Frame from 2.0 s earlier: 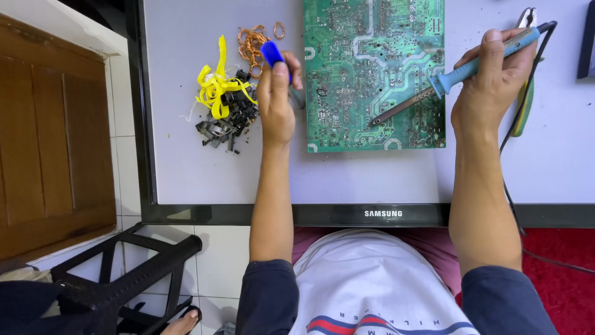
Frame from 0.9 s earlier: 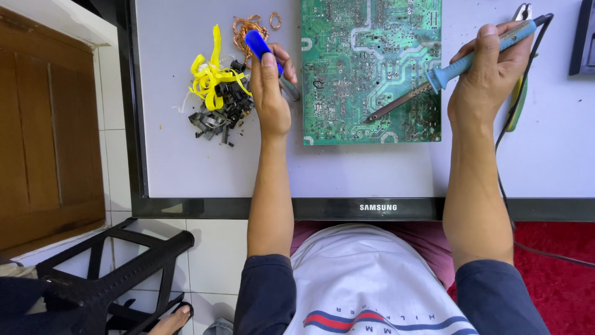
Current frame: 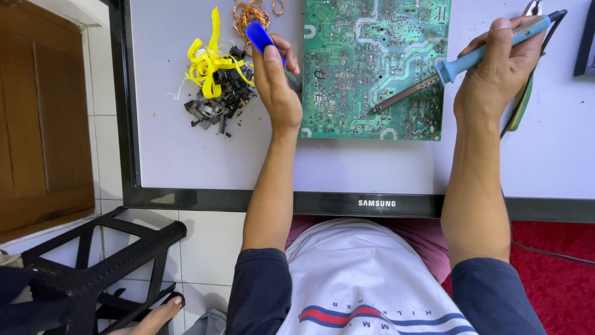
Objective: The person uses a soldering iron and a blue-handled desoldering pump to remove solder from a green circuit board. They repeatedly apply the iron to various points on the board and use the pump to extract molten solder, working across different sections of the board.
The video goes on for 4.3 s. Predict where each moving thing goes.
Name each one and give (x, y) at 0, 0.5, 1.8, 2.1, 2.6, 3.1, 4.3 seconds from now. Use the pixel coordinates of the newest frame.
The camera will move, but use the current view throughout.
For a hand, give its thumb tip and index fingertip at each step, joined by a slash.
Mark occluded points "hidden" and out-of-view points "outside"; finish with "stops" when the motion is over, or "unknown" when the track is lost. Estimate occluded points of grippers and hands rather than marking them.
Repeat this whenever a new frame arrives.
light-blue soldering iron: (458, 66) (458, 65) (455, 68) (452, 68) (452, 67) (456, 71) (475, 73)
blue desoldering pump: (276, 57) (280, 59) (280, 57) (280, 56) (280, 57) (252, 71) (353, 94)
left hand: (272, 52)/(288, 49) (278, 57)/(296, 52) (279, 55)/(297, 53) (279, 55)/(298, 54) (279, 55)/(296, 52) (233, 69)/(257, 62) (374, 104)/(371, 96)
right hand: (505, 20)/(508, 26) (504, 21)/(507, 28) (498, 24)/(503, 28) (492, 25)/(497, 28) (493, 24)/(497, 25) (491, 32)/(506, 29) (514, 31)/(528, 27)

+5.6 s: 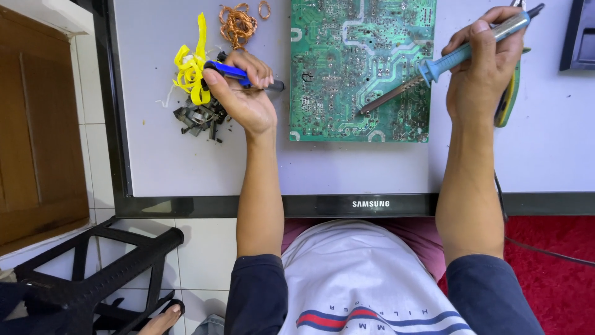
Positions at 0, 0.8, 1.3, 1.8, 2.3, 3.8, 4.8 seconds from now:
light-blue soldering iron: (443, 64) (439, 65) (437, 66) (437, 64) (434, 66) (440, 65) (428, 64)
blue desoldering pump: (244, 76) (250, 59) (257, 60) (260, 61) (263, 90) (314, 83) (301, 73)
left hand: (210, 75)/(254, 84) (241, 53)/(257, 49) (251, 55)/(267, 52) (253, 58)/(270, 54) (239, 85)/(270, 89) (337, 90)/(337, 77) (301, 72)/(320, 75)
right hand: (478, 21)/(486, 22) (473, 22)/(480, 23) (471, 23)/(478, 26) (473, 21)/(478, 25) (464, 29)/(475, 26) (476, 27)/(485, 24) (456, 26)/(465, 26)

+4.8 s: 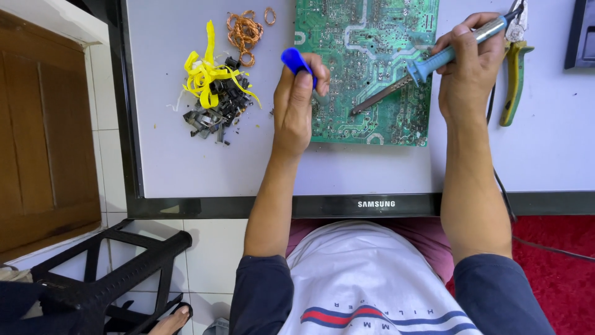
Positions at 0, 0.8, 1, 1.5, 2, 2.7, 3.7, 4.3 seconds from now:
light-blue soldering iron: (430, 65) (432, 65) (429, 66) (429, 66) (438, 63) (454, 65) (458, 61) (457, 60)
blue desoldering pump: (306, 75) (287, 78) (288, 78) (288, 78) (298, 83) (332, 89) (311, 100) (322, 81)
left hand: (305, 74)/(324, 77) (276, 71)/(297, 78) (279, 72)/(298, 78) (279, 71)/(298, 77) (295, 87)/(307, 77) (352, 95)/(347, 82) (284, 117)/(323, 114) (326, 82)/(340, 89)
right hand: (457, 28)/(467, 27) (463, 24)/(471, 27) (457, 27)/(467, 28) (459, 26)/(466, 28) (469, 23)/(477, 26) (484, 28)/(496, 23) (494, 23)/(501, 20) (494, 22)/(501, 23)

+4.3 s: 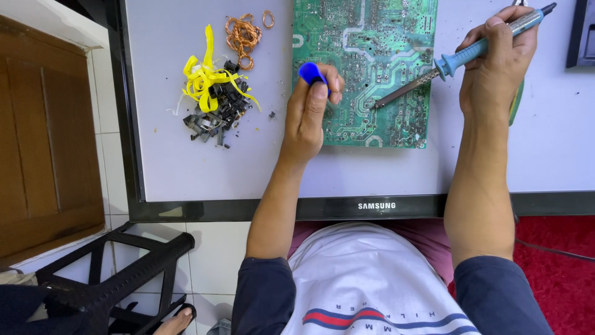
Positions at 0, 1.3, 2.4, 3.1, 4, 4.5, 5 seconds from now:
light-blue soldering iron: (456, 61) (455, 62) (458, 66) (444, 67) (473, 63) (469, 62) (477, 53)
blue desoldering pump: (319, 84) (311, 87) (322, 94) (333, 91) (356, 83) (314, 95) (332, 77)
left hand: (322, 86)/(337, 91) (311, 85)/(327, 93) (317, 92)/(336, 98) (328, 87)/(346, 95) (374, 91)/(379, 86) (292, 110)/(328, 111) (336, 80)/(353, 88)
right hand: (493, 22)/(500, 22) (492, 20)/(498, 22) (497, 12)/(505, 36) (476, 22)/(487, 27) (525, 11)/(526, 25) (524, 9)/(520, 25) (542, 7)/(527, 25)

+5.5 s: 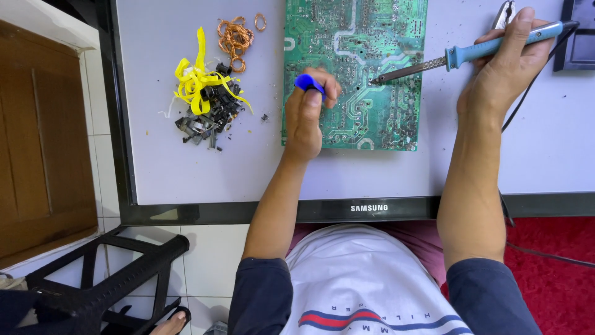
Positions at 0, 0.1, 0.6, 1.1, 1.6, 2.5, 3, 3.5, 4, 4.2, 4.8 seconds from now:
light-blue soldering iron: (468, 54) (465, 55) (450, 65) (439, 71) (451, 66) (452, 64) (450, 77) (454, 70) (440, 89) (433, 88) (445, 70)
blue desoldering pump: (315, 90) (310, 88) (299, 88) (300, 89) (300, 89) (298, 89) (297, 88) (299, 87) (295, 88) stops
left hand: (316, 92)/(333, 100) (310, 90)/(327, 97) (298, 87)/(316, 93) (299, 87)/(317, 94) (299, 88)/(317, 95) (296, 87)/(315, 94) (296, 87)/(315, 94) (297, 86)/(315, 93) (290, 87)/(311, 92) stops
right hand: (532, 15)/(518, 30) (529, 13)/(514, 28) (501, 21)/(494, 30) (481, 23)/(485, 26) (505, 20)/(502, 28) (503, 19)/(502, 26) (500, 39)/(508, 41) (509, 29)/(508, 39) (459, 76)/(476, 67) (445, 56)/(468, 67) (483, 6)/(485, 47)

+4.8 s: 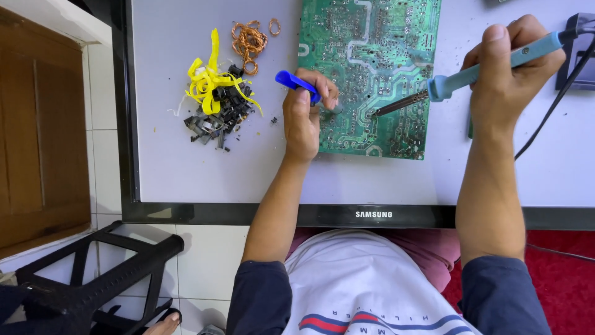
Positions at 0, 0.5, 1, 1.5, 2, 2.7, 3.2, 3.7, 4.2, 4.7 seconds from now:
light-blue soldering iron: (456, 82) (452, 85) (449, 87) (424, 96) (409, 95) (415, 102) (462, 85) (478, 87) (460, 95) (458, 98)
blue desoldering pump: (310, 92) (308, 91) (307, 91) (307, 90) (304, 88) (305, 88) (334, 87) (357, 92) (315, 95) (315, 96)
left hand: (307, 90)/(325, 96) (303, 89)/(323, 96) (303, 89)/(323, 96) (304, 89)/(324, 96) (302, 85)/(320, 91) (297, 83)/(317, 91) (334, 85)/(346, 85) (377, 101)/(378, 93) (312, 106)/(332, 104) (310, 89)/(329, 107)
right hand: (496, 23)/(495, 62) (492, 28)/(493, 66) (485, 34)/(490, 68) (434, 57)/(456, 88) (416, 52)/(439, 88) (421, 65)/(447, 100) (495, 49)/(504, 71) (524, 45)/(523, 81) (506, 56)/(496, 91) (502, 59)/(491, 95)

